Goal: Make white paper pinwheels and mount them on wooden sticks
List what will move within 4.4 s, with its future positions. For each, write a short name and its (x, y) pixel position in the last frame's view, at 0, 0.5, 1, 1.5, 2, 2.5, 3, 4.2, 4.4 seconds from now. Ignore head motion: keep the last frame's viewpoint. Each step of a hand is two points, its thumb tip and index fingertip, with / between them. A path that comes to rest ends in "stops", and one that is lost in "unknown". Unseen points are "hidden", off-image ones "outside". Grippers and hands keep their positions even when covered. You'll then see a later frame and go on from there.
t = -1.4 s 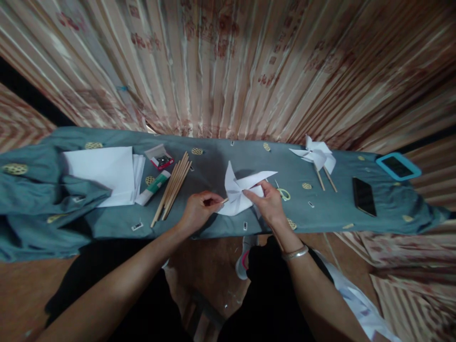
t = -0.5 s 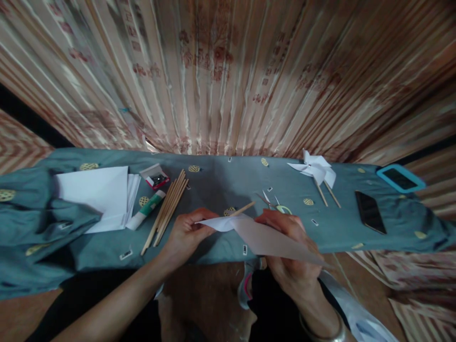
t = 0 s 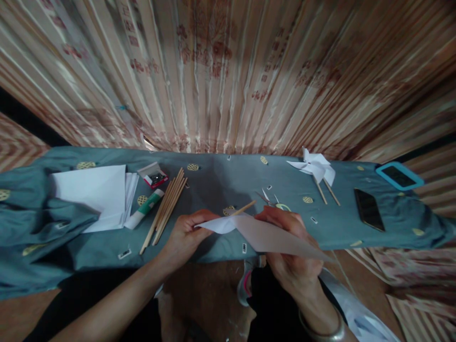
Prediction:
white paper pinwheel: (253, 232) (253, 234) (256, 237) (236, 263) (238, 262) (248, 257) (260, 247) (258, 216) (255, 214)
wooden stick: (229, 216) (233, 217) (235, 219) (225, 217) (226, 217) (228, 221) (237, 220) (233, 233) (231, 235)
left hand: (218, 228)/(221, 230) (222, 227)/(224, 231) (222, 229)/(227, 230) (221, 224)/(224, 223) (223, 223)/(224, 219) (222, 224)/(226, 226) (224, 238)/(227, 233) (230, 237)/(232, 240) (234, 240)/(235, 238)
right hand: (267, 230)/(264, 212) (265, 231)/(265, 211) (269, 238)/(271, 217) (247, 265)/(244, 240) (248, 265)/(246, 238) (255, 256)/(257, 231) (269, 244)/(271, 220) (265, 220)/(269, 211) (259, 215)/(262, 211)

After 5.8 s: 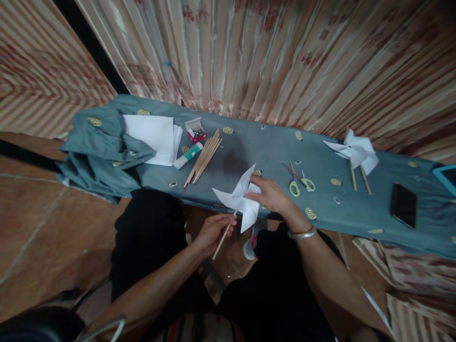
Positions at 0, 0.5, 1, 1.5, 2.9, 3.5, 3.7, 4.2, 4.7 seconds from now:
white paper pinwheel: (242, 198) (242, 195) (241, 195) (241, 194) (241, 193) (245, 207) (251, 213) (252, 209) (252, 208)
wooden stick: (224, 235) (227, 234) (230, 236) (230, 234) (227, 233) (229, 219) (246, 201) (256, 198) (257, 198)
left hand: (238, 218)/(237, 218) (239, 217)/(237, 218) (241, 218)/(239, 218) (242, 217)/(239, 219) (237, 217)/(237, 217) (237, 214)/(235, 222) (236, 215)/(231, 227) stops
right hand: (248, 195)/(242, 186) (248, 195)/(242, 185) (246, 194)/(243, 187) (245, 194)/(240, 187) (245, 194)/(241, 186) (261, 209)/(257, 202) (265, 217)/(259, 204) (265, 211)/(261, 198) (266, 210)/(261, 199)

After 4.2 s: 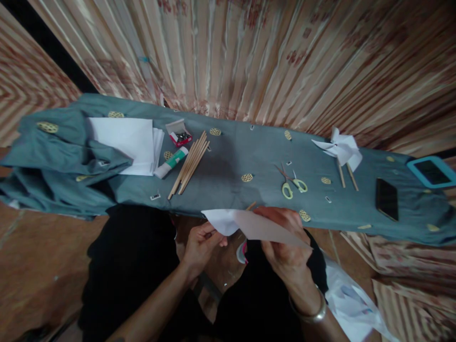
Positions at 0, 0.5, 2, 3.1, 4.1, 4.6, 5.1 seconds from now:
white paper pinwheel: (247, 224) (247, 223) (247, 214) (236, 205) stops
wooden stick: (249, 207) (251, 207) (231, 232) (227, 254) stops
left hand: (229, 231)/(225, 245) (228, 232)/(225, 245) (235, 233)/(234, 236) (239, 232)/(235, 232) (238, 230)/(234, 232) (240, 231)/(239, 235) (239, 229)/(239, 234)
right hand: (261, 224)/(257, 212) (262, 224)/(256, 213) (258, 212)/(256, 207) (240, 204)/(236, 198) unknown

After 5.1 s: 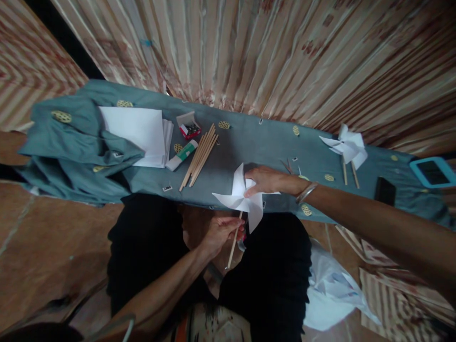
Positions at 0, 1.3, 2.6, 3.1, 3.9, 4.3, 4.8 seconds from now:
white paper pinwheel: (243, 197) (242, 195) (243, 194) (243, 193) (249, 181) (251, 179) (253, 177)
wooden stick: (235, 239) (242, 237) (241, 239) (241, 239) (234, 229) (232, 233) (253, 222)
left hand: (247, 220)/(246, 225) (249, 216)/(249, 224) (249, 217)/(249, 226) (249, 218)/(249, 225) (243, 218)/(241, 221) (241, 224)/(242, 227) (263, 215)/(263, 220)
right hand: (246, 196)/(247, 189) (245, 195)/(247, 191) (246, 194)/(248, 191) (246, 193)/(252, 190) (253, 179)/(256, 177) (266, 170)/(265, 165) (264, 197)/(260, 195)

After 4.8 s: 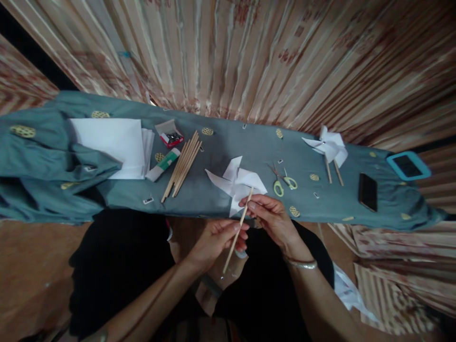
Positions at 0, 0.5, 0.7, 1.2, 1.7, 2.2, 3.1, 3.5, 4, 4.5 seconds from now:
white paper pinwheel: (237, 183) (237, 183) (237, 183) (237, 183) (237, 183) (237, 184) (240, 176) (239, 177) (237, 167) (233, 169)
wooden stick: (238, 231) (226, 213) (206, 190) (198, 193) (192, 188) (186, 181) stops
left hand: (246, 224)/(249, 227) (236, 209)/(232, 206) (215, 193)/(211, 191) (205, 191)/(210, 188) (203, 189)/(204, 176) (224, 183)/(225, 168) (230, 183)/(225, 154) (233, 179)/(229, 152) (231, 169)/(225, 144) (231, 173)/(226, 151)
right hand: (247, 204)/(244, 202) (262, 192)/(258, 191) (275, 192)/(271, 187) (264, 199)/(261, 195) (265, 200)/(260, 195) (268, 191)/(261, 186) (262, 176)/(262, 176) (261, 174)/(259, 173) (264, 175)/(257, 175) (246, 178)/(240, 181)

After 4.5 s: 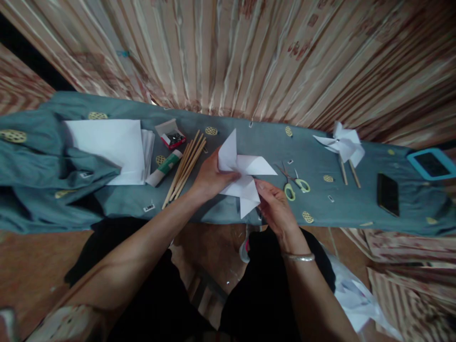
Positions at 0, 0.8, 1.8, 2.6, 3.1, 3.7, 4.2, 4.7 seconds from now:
white paper pinwheel: (242, 173) (242, 177) (243, 179) (241, 178) (240, 179) (238, 179) (231, 167) (232, 166)
left hand: (238, 176)/(232, 152) (238, 177)/(234, 160) (246, 186)/(241, 160) (239, 186)/(239, 168) (237, 182)/(236, 170) (236, 181)/(236, 171) (229, 170)/(226, 154) unknown
right hand: (257, 184)/(249, 185) (252, 187)/(249, 190) (256, 180)/(251, 189) (249, 190)/(246, 188) (249, 188)/(244, 188) (245, 190)/(242, 192) (272, 192)/(269, 190) (272, 206)/(271, 202)

